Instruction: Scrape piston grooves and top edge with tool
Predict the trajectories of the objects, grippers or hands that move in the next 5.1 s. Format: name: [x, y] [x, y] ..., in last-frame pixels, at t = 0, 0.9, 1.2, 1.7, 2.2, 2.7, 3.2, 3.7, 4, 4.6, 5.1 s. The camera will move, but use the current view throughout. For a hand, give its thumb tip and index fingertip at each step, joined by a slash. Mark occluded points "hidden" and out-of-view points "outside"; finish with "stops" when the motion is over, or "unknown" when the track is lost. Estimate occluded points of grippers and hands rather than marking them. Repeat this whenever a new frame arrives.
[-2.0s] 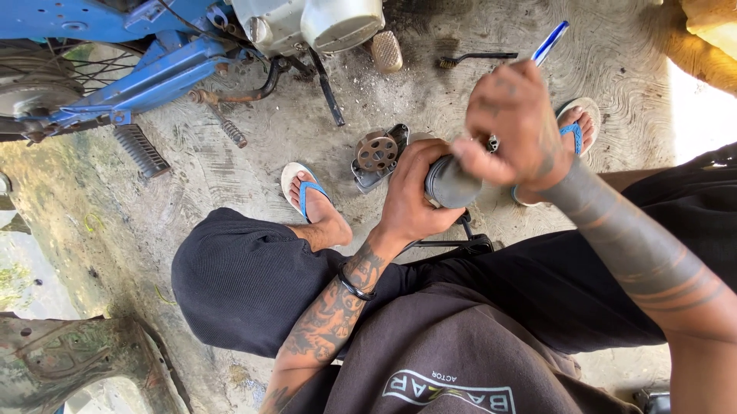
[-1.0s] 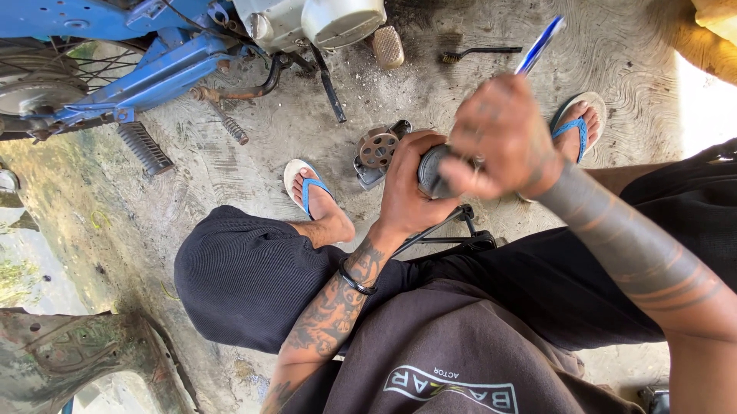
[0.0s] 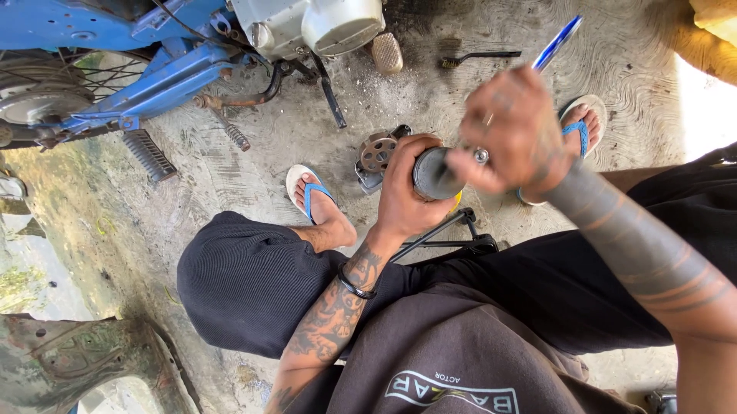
gray metal piston: [439, 174] [436, 175] [443, 174] [438, 180] [437, 176] [436, 173] [437, 179] [433, 179] [432, 183] [438, 187] [441, 190]
blue-handled toothbrush: [511, 99] [487, 135] [520, 88] [494, 133] [508, 121] [542, 80] [514, 116] [490, 127] [488, 134] [521, 91] [530, 91]
left hand: [452, 190]/[437, 145] [455, 190]/[440, 145] [453, 188]/[441, 142] [461, 194]/[443, 144] [455, 191]/[437, 143] [449, 190]/[435, 143] [459, 194]/[438, 147] [456, 191]/[437, 148] [454, 196]/[438, 150] [450, 205]/[439, 155] [455, 210]/[442, 158]
right hand: [452, 156]/[477, 140] [427, 207]/[459, 189] [469, 147]/[501, 133] [441, 208]/[469, 188] [455, 191]/[474, 164] [485, 145]/[514, 123] [458, 189]/[482, 169] [432, 196]/[461, 178] [430, 205]/[461, 187] [469, 149]/[492, 136] [480, 148]/[499, 135]

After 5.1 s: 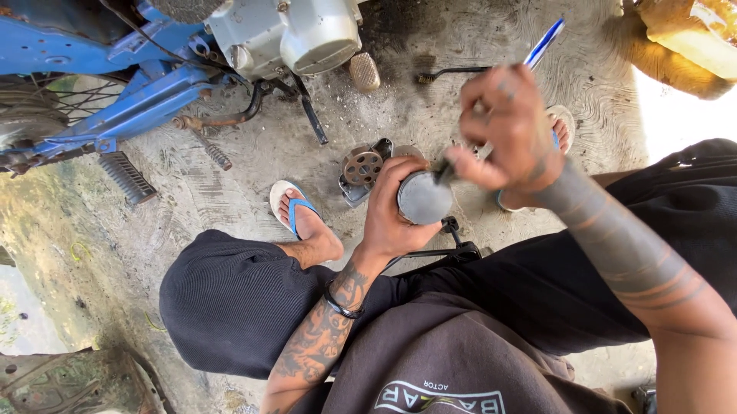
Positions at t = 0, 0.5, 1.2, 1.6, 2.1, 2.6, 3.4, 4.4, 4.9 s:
blue-handled toothbrush: [501, 100] [475, 142] [501, 104] [503, 103] [461, 157] [464, 149] [473, 138] [503, 106] [492, 124]
left hand: [438, 216]/[423, 167] [441, 210]/[428, 167] [439, 211]/[425, 167] [439, 216]/[430, 171] [435, 217]/[427, 173] [440, 213]/[432, 179] [446, 213]/[429, 171] stops
right hand: [458, 155]/[476, 142] [421, 213]/[443, 190] [446, 161]/[476, 146] [446, 162]/[469, 146] [413, 238]/[433, 209] [413, 226]/[429, 195] [426, 203]/[444, 179] [456, 173]/[482, 158] [436, 198]/[460, 176]

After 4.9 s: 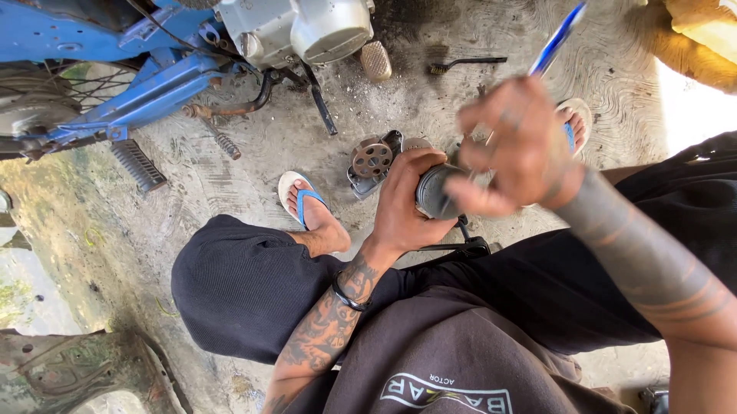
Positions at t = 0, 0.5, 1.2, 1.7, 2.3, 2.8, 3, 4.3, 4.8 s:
gray metal piston: [442, 192] [434, 190] [423, 183] [424, 186] [422, 180] [424, 180] [426, 176] [425, 170] [422, 162]
blue-handled toothbrush: [515, 106] [505, 125] [541, 82] [541, 94] [531, 92] [520, 97] [499, 109] [502, 108] [486, 110]
left hand: [459, 202]/[442, 159] [455, 205]/[433, 157] [444, 198]/[423, 152] [446, 199]/[427, 154] [426, 206]/[433, 148] [406, 184]/[432, 146] [403, 179]/[423, 147] [414, 180]/[414, 133] [434, 178]/[415, 124]
right hand: [454, 182]/[478, 161] [444, 200]/[472, 177] [483, 133]/[511, 115] [481, 161]/[503, 141] [469, 136]/[495, 135] [467, 130]/[488, 129] [449, 152]/[468, 147] [456, 131]/[473, 134] [436, 136]/[457, 138]

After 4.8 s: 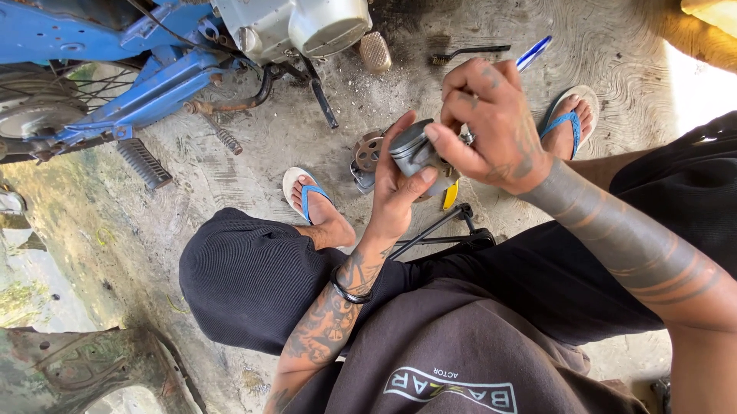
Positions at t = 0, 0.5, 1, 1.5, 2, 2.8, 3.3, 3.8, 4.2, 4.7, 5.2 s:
gray metal piston: [419, 154] [419, 163] [425, 161] [430, 156] [426, 166] [432, 160] [427, 166] [423, 174] [412, 166] stops
blue-handled toothbrush: [481, 99] [499, 77] [500, 82] [497, 92] [507, 76] [518, 71] [500, 94] [489, 93] [489, 98] [462, 129] [501, 87]
left hand: [431, 170]/[411, 116] [424, 171]/[413, 135] [407, 175]/[417, 125] [426, 170]/[418, 122] [431, 172]/[417, 125] [425, 169]/[415, 128] [438, 172]/[417, 120] [396, 164]/[420, 135] [381, 150]/[406, 128] [377, 147]/[399, 129] [395, 149]/[396, 127]
right hand: [430, 127]/[453, 129] [449, 100]/[470, 104] [448, 106]/[470, 111] [441, 130]/[466, 130] [450, 108]/[476, 115] [459, 99]/[486, 101] [448, 122]/[469, 123] [441, 123]/[461, 122] [434, 134]/[460, 126] [422, 185]/[440, 164] [440, 127]/[472, 115]

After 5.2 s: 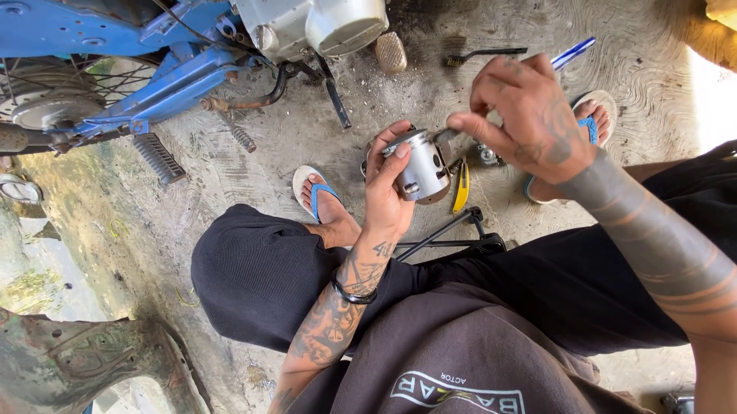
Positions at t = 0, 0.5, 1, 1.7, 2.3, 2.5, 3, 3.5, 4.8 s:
gray metal piston: [417, 164] [419, 163] [418, 161] [428, 166] [418, 167] [418, 158] [414, 171] [426, 180] [421, 186]
blue-handled toothbrush: [515, 89] [483, 135] [520, 82] [503, 98] [469, 145] [504, 99] [474, 143] [503, 104] [486, 130]
left hand: [405, 149]/[406, 126] [396, 160]/[418, 126] [406, 153]/[417, 124] [410, 157]/[421, 115] [402, 152]/[425, 130] [396, 146]/[406, 131] [395, 157]/[425, 136] [400, 162]/[431, 143] [389, 161]/[432, 149]
right hand: [451, 128]/[484, 116] [421, 190]/[457, 173] [441, 125]/[477, 115] [432, 151]/[465, 132] [409, 204]/[434, 178] [440, 142]/[470, 131] [421, 201]/[444, 179] [442, 156]/[470, 139] [435, 188]/[458, 167]

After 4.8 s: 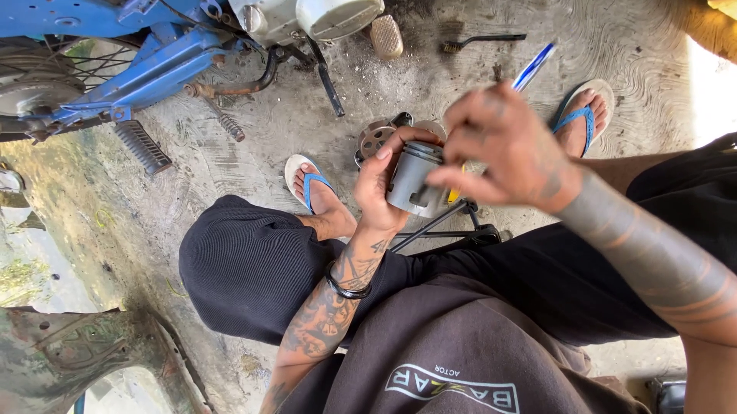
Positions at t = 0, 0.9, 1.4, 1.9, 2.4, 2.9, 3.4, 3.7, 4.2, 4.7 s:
gray metal piston: [418, 178] [423, 175] [413, 172] [414, 167] [412, 164] [415, 163] [411, 136] [408, 127] [394, 124] [388, 127]
blue-handled toothbrush: [486, 121] [509, 96] [475, 141] [509, 90] [482, 133] [495, 110] [502, 62] [586, 76] [531, 200] [462, 172]
left hand: [385, 153]/[430, 140] [396, 150]/[431, 139] [385, 149]/[426, 136] [380, 143]/[423, 130] [380, 143]/[421, 127] [381, 142]/[419, 125] [380, 129]/[378, 130] [375, 122]/[375, 124] [361, 119]/[365, 103] [363, 122]/[367, 89]
right hand: [433, 181]/[456, 159] [436, 157]/[465, 135] [419, 205]/[443, 185] [448, 138]/[474, 121] [426, 189]/[447, 172] [427, 156]/[459, 137] [498, 30]/[499, 78] [552, 94]/[590, 97] [539, 227]/[527, 194] [484, 189]/[429, 154]

